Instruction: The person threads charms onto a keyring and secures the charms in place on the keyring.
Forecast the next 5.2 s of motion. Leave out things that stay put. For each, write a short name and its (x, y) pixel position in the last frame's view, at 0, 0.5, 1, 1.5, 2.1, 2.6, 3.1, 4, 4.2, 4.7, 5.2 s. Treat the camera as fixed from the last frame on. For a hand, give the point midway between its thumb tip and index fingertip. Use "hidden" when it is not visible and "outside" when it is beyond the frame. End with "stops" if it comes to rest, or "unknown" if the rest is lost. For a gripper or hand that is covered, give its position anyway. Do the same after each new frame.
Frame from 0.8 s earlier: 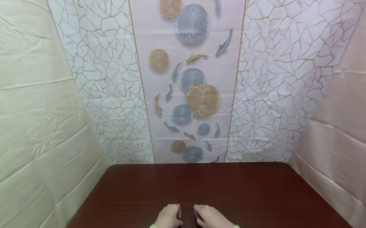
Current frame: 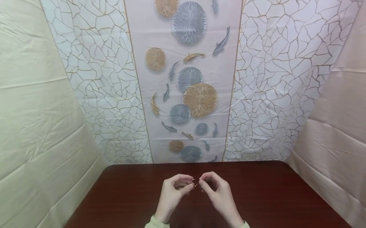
metal keyring: (194, 183) (193, 180) (190, 173) (193, 176) (196, 175) (195, 174) (194, 174) (197, 177) (195, 174) stops
small blue figure charm: (202, 189) (201, 187) (201, 182) (200, 182) hidden hidden hidden hidden hidden hidden hidden
left hand: (197, 181) (197, 177) (194, 173) (196, 176) stops
right hand: (203, 179) (202, 177) (203, 175) (203, 175) (204, 174) (204, 174) (202, 176) (208, 174) (205, 176) stops

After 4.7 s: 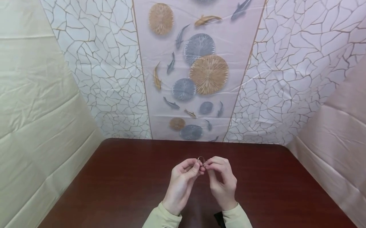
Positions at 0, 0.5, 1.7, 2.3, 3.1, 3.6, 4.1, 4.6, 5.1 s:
metal keyring: (201, 161) (202, 161) (196, 166) (194, 166) (195, 165) (197, 163) (194, 167) (196, 167) (198, 167)
left hand: (203, 163) (204, 164) (198, 164) (196, 161) (197, 160) (200, 159) (196, 160) (196, 159) (198, 157)
right hand: (210, 165) (211, 165) (201, 163) (201, 166) (202, 166) (203, 162) (200, 168) stops

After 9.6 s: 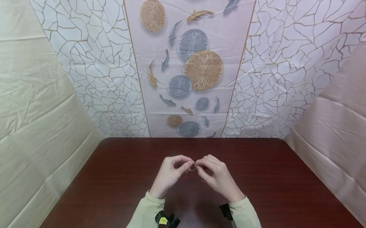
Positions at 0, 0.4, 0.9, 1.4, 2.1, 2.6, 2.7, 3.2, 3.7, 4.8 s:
metal keyring: (192, 167) (195, 164) (193, 166) (193, 162) (195, 161) (196, 162) (196, 161) (196, 162) (196, 160) (193, 165)

